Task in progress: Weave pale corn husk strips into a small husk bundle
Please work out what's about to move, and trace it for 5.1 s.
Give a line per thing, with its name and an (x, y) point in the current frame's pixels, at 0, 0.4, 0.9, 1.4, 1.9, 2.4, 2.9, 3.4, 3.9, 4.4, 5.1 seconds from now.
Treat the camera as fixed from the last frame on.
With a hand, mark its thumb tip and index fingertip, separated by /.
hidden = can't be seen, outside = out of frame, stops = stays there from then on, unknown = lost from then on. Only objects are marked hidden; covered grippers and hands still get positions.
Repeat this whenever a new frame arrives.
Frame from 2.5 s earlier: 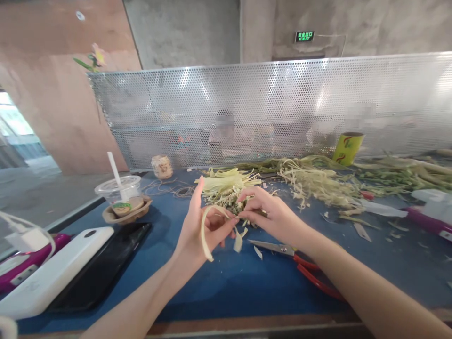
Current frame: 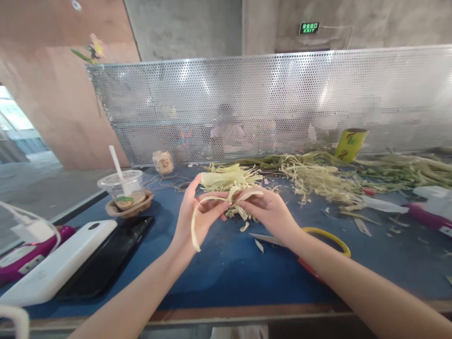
pale woven corn husk strip bundle: (232, 200) (236, 203) (235, 204) (237, 208) (235, 202) (232, 218) (237, 210) (244, 216) (240, 220) (235, 217) (232, 219)
left hand: (233, 201)/(199, 173) (237, 206)/(201, 175) (234, 206)/(209, 183) (241, 211)/(207, 175) (237, 206)/(218, 182) (249, 225)/(237, 201) (242, 208)/(234, 187) (249, 218)/(239, 191) (247, 219)/(237, 194) (246, 220)/(229, 189) (239, 220)/(227, 203)
right hand: (237, 203)/(237, 204) (237, 206)/(242, 203) (250, 203)/(238, 203) (237, 208)/(248, 211) (243, 197)/(245, 199) (240, 218)/(232, 220) (244, 209)/(236, 211) (251, 196)/(244, 179) (256, 214)/(238, 223) (243, 223)/(237, 225) (242, 231)/(242, 237)

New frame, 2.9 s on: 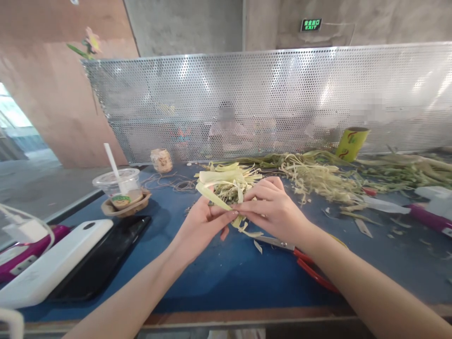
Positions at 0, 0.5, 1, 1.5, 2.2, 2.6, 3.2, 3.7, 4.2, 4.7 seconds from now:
pale woven corn husk strip bundle: (235, 211) (242, 217) (238, 221) (233, 218) (230, 219) (230, 216) (229, 214) (226, 211) (227, 203) (216, 193)
left hand: (240, 209)/(233, 187) (247, 219)/(237, 190) (246, 221)/(235, 194) (244, 222)/(227, 188) (237, 221)/(225, 203) (237, 221)/(223, 202) (234, 220)/(224, 200) (230, 208)/(225, 198) (223, 200)/(224, 202) (209, 189)/(198, 177)
right hand: (242, 210)/(235, 212) (250, 196)/(242, 178) (255, 215)/(236, 224) (241, 225)/(235, 226) (240, 233)/(240, 239) (237, 231)/(240, 236) (235, 225)/(241, 235) (233, 225)/(230, 215) (230, 216)/(232, 218) (243, 223)/(248, 229)

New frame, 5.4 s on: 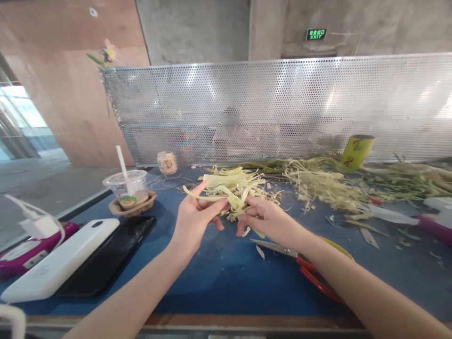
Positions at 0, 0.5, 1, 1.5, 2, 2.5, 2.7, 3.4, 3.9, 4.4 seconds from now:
pale woven corn husk strip bundle: (235, 202) (242, 200) (239, 213) (237, 210) (244, 205) (242, 207) (241, 207) (248, 218) (234, 211) (232, 209)
left hand: (229, 201)/(208, 179) (234, 203)/(203, 176) (225, 194)/(205, 178) (219, 189)/(191, 167) (240, 218)/(215, 184) (241, 210)/(212, 175) (244, 209)/(215, 177) (256, 223)/(226, 183) (244, 217)/(216, 178) (235, 206)/(205, 178)
right hand: (238, 220)/(228, 206) (241, 207)/(236, 207) (239, 216)/(240, 223) (238, 212)/(237, 225) (244, 201)/(246, 208) (245, 197)/(234, 210) (243, 199)/(229, 201) (246, 202)/(242, 200) (241, 213)/(239, 214) (255, 211)/(258, 215)

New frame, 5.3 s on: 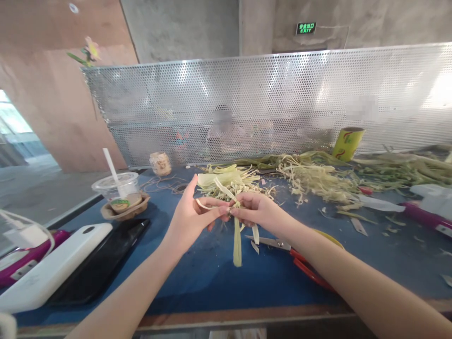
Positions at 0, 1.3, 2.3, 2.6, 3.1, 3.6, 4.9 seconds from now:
pale woven corn husk strip bundle: (234, 205) (238, 203) (236, 209) (237, 210) (228, 214) (227, 205) (233, 207)
left hand: (230, 206)/(194, 173) (238, 218)/(200, 181) (241, 212)/(202, 179) (240, 215)/(204, 183) (236, 217)/(197, 179) (227, 204)/(193, 173) (225, 198)/(190, 174)
right hand: (227, 213)/(230, 215) (234, 201)/(240, 199) (234, 203)/(234, 213) (236, 198)/(231, 203) (238, 218)/(246, 220) (239, 207)/(235, 205) (228, 216)/(233, 208)

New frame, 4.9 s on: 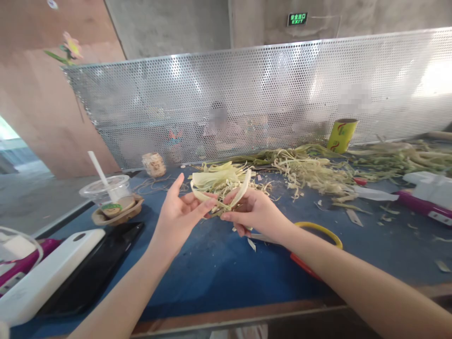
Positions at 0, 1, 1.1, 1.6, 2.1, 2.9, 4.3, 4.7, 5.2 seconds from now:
pale woven corn husk strip bundle: (226, 206) (226, 201) (223, 206) (224, 206) (216, 204) (216, 203) (219, 212) (217, 210) (230, 218)
left hand: (217, 198)/(181, 174) (216, 198)/(177, 171) (218, 198)/(176, 171) (228, 207)/(177, 173) (219, 201)/(184, 181) (219, 205)/(178, 176) (228, 206)/(204, 181) (222, 200)/(222, 203) (238, 220)/(226, 196)
right hand: (221, 216)/(227, 208) (227, 198)/(226, 202) (227, 201)/(226, 202) (227, 201)/(236, 189) (219, 224)/(215, 216) (231, 210)/(224, 205) (231, 209)/(227, 206) (229, 209)/(227, 203) (228, 213)/(223, 201)

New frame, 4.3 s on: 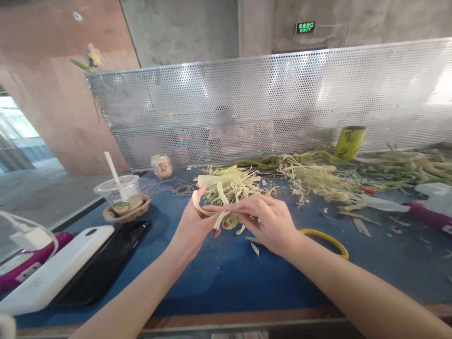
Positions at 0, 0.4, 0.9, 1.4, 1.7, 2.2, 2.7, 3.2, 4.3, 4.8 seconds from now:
pale woven corn husk strip bundle: (225, 214) (223, 212) (235, 220) (240, 220) (240, 227) (235, 216) (234, 218) (235, 215) stops
left hand: (234, 209)/(210, 183) (228, 202)/(228, 206) (243, 222)/(231, 199) unknown
right hand: (236, 212)/(232, 208) (234, 212)/(233, 206) (233, 216)/(229, 204) (241, 209)/(231, 212) (246, 218)/(227, 226) (240, 223)/(234, 221) (238, 226)/(233, 226) (236, 226)/(239, 230) (233, 227)/(239, 173) (229, 230)/(235, 224)

